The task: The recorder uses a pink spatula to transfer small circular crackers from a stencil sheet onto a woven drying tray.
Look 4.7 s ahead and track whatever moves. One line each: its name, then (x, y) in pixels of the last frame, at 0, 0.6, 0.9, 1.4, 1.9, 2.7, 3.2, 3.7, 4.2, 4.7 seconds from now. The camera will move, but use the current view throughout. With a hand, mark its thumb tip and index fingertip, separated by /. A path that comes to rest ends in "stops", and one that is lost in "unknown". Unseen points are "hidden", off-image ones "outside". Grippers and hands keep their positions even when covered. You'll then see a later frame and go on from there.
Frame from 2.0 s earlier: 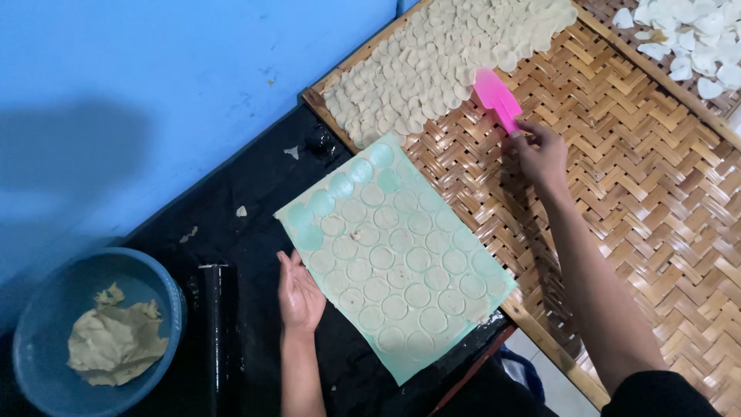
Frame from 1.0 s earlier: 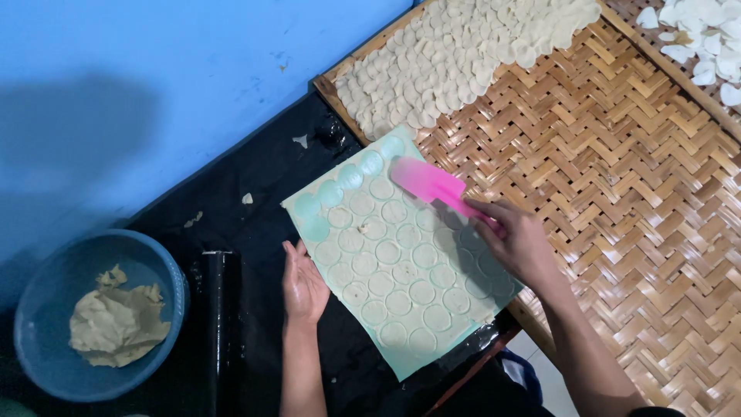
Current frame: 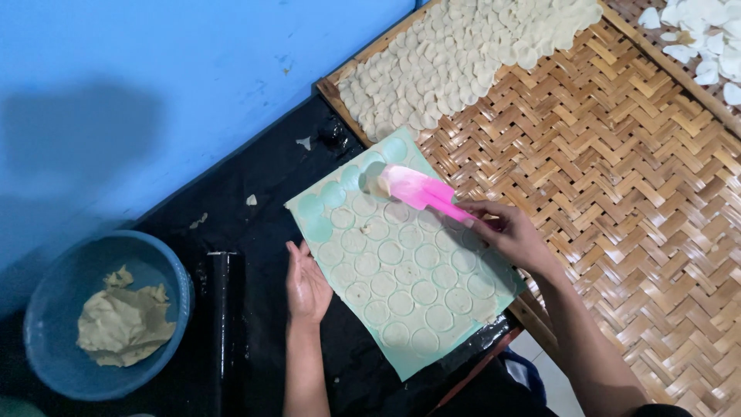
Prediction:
pink spatula: (427, 193) (531, 97) (526, 93) (540, 90) (436, 193) (415, 207) (403, 192) (419, 213) (424, 198) (413, 212)
round dough cracker: (387, 181) (506, 67) (500, 64) hidden hidden hidden hidden hidden hidden hidden
right hand: (469, 224)/(459, 207) (538, 138)/(543, 123) (532, 130)/(533, 115) (547, 139)/(551, 117) (471, 232)/(465, 210) (453, 240)/(445, 220) (444, 227)/(434, 205) (457, 248)/(449, 227) (456, 236)/(452, 218) (447, 244)/(443, 227)

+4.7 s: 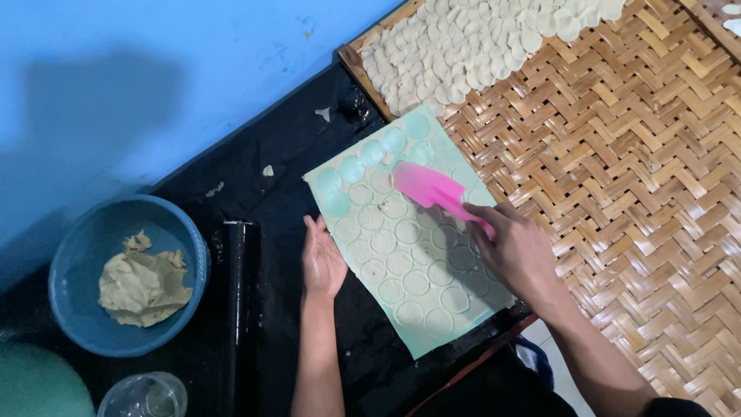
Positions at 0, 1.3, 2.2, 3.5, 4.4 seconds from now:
pink spatula: (439, 192) (574, 81) (589, 57) (423, 186) (407, 188)
round dough cracker: (382, 181) (547, 50) (554, 38) hidden hidden
right hand: (472, 227)/(469, 209) (580, 127)/(587, 116) (602, 116)/(603, 84) (467, 220)/(457, 198) (446, 215)/(442, 194)

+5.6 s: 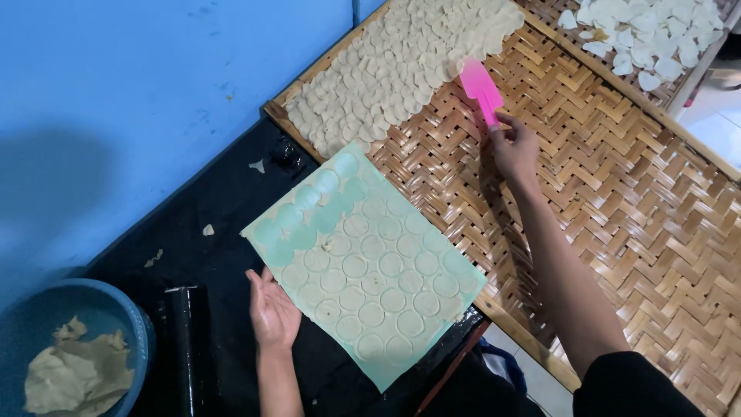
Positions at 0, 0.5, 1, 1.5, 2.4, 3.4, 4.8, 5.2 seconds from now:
pink spatula: (483, 90) (486, 85) (377, 204) (357, 239) (361, 247) (354, 249) (430, 133) (401, 214)
right hand: (494, 127)/(495, 116) (495, 135)/(499, 108) (427, 229)/(414, 206) (406, 264)/(391, 245) (407, 273)/(396, 250) (406, 268)/(398, 254) (458, 179)/(452, 156) (442, 243)/(436, 224)

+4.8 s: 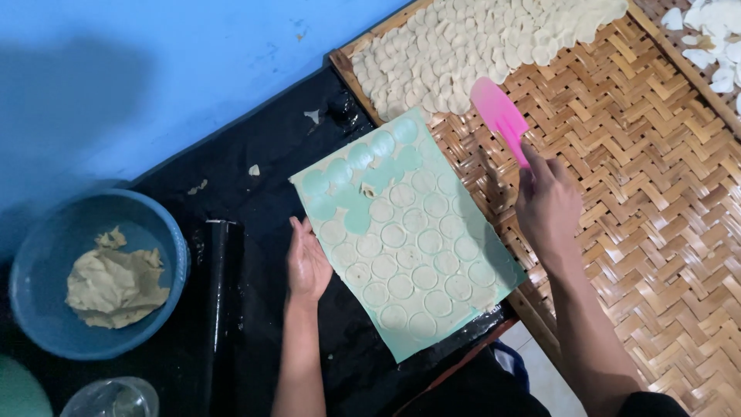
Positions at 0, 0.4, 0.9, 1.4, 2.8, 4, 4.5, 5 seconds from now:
pink spatula: (504, 119) (456, 196) (454, 199) (449, 203) (511, 124) (382, 218) (386, 232) (393, 205)
round dough cracker: (424, 182) (420, 185) (414, 190) (409, 194) hidden hidden hidden hidden
right hand: (522, 172)/(522, 147) (493, 234)/(490, 213) (491, 237)/(485, 215) (489, 237)/(486, 217) (527, 169)/(531, 150) (428, 254)/(417, 230) (432, 263)/(425, 243) (434, 242)/(427, 220)

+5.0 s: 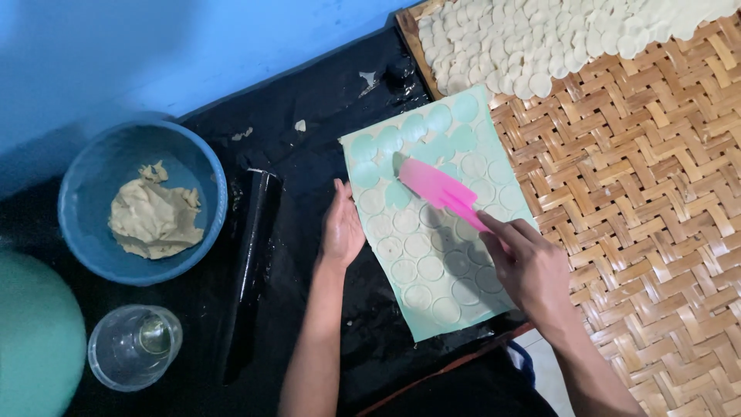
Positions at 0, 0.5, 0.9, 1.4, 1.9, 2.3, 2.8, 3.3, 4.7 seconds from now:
pink spatula: (446, 192) (425, 197) (458, 180) (426, 197) (425, 204) (421, 211) (503, 170) (587, 123) (435, 216)
round dough cracker: (372, 202) (372, 202) (372, 202) (372, 202) (372, 202) (373, 201) (469, 137) (568, 87) hidden
right hand: (482, 236)/(479, 213) (466, 236)/(462, 215) (486, 230)/(488, 205) (467, 240)/(463, 218) (469, 242)/(460, 217) (468, 247)/(463, 229) (532, 225)/(528, 205) (593, 174)/(599, 159) (480, 255)/(472, 228)

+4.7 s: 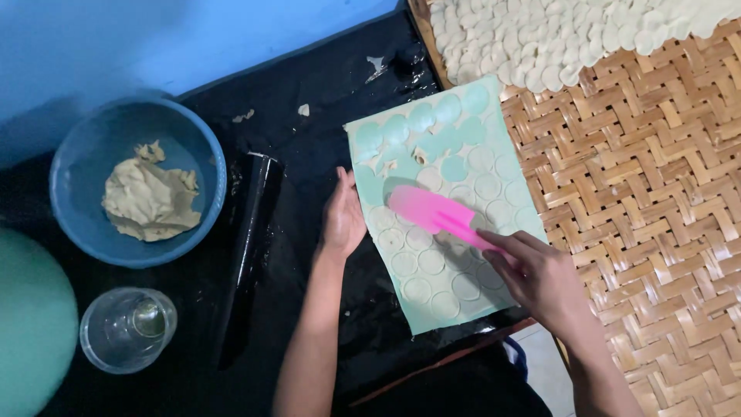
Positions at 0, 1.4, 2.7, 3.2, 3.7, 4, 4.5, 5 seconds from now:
pink spatula: (442, 215) (429, 224) (621, 129) (511, 162) (548, 152) (508, 173) (476, 186) (473, 174)
green stencil sheet: (452, 204) (452, 204) (452, 204) (452, 204) (447, 202) (443, 174) (450, 185) (451, 186)
left hand: (336, 170)/(376, 159) (337, 170)/(376, 160) (339, 184)/(377, 173) (343, 176)/(379, 164) (367, 196)/(372, 170) (361, 199)/(368, 177) (369, 199)/(376, 175) (369, 200)/(376, 174)
right hand: (487, 258)/(480, 231) (480, 262)/(472, 238) (623, 181)/(635, 162) (540, 216)/(545, 191) (563, 218)/(574, 197) (533, 230)/(540, 207) (506, 237)/(507, 214) (513, 223)/(509, 196)

